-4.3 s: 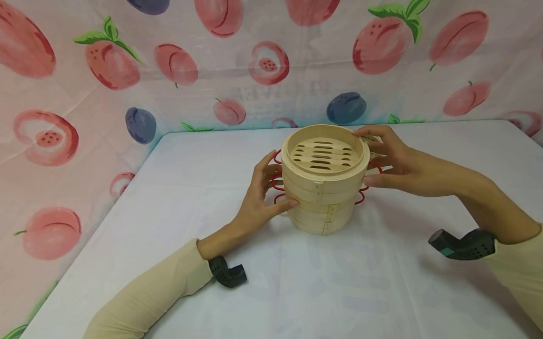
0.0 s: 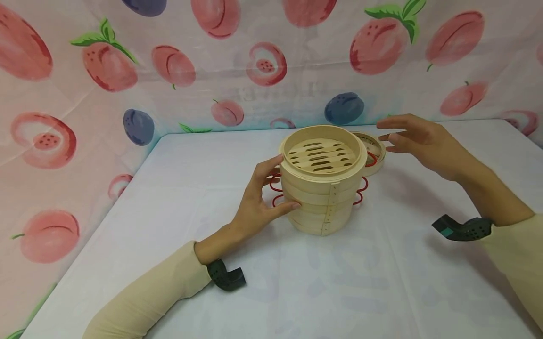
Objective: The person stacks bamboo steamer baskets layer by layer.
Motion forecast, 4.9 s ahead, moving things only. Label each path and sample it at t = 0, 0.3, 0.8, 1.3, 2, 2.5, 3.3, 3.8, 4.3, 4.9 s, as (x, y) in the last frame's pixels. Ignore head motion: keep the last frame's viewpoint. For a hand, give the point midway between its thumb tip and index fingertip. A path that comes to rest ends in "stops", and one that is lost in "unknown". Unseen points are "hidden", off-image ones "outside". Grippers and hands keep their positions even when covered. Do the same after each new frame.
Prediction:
woven bamboo steamer lid: (371, 153) (371, 153) (371, 153) (371, 152) (370, 151) (364, 131) (366, 107) (358, 105) (345, 112) (334, 123)
right hand: (385, 134) (386, 139) (374, 157) (374, 164) (377, 160) (384, 147) (395, 115) (392, 112) (383, 118) (374, 128)

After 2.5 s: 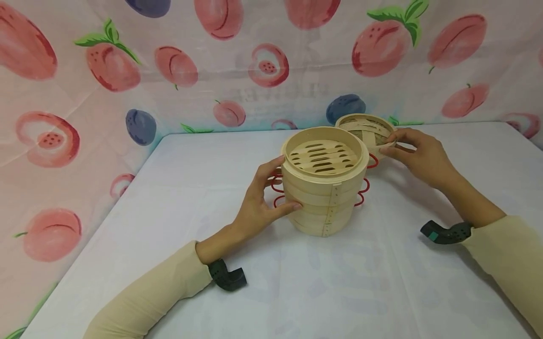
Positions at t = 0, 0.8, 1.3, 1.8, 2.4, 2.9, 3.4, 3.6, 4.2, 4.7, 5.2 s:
woven bamboo steamer lid: (366, 133) (368, 109) (361, 107) (349, 114) (338, 124) (332, 128) (329, 132) (327, 134) (324, 139) (323, 142) (324, 144)
right hand: (385, 148) (396, 117) (394, 114) (385, 120) (376, 129) (371, 133) (369, 137) (367, 139) (366, 143) (366, 146) (366, 150)

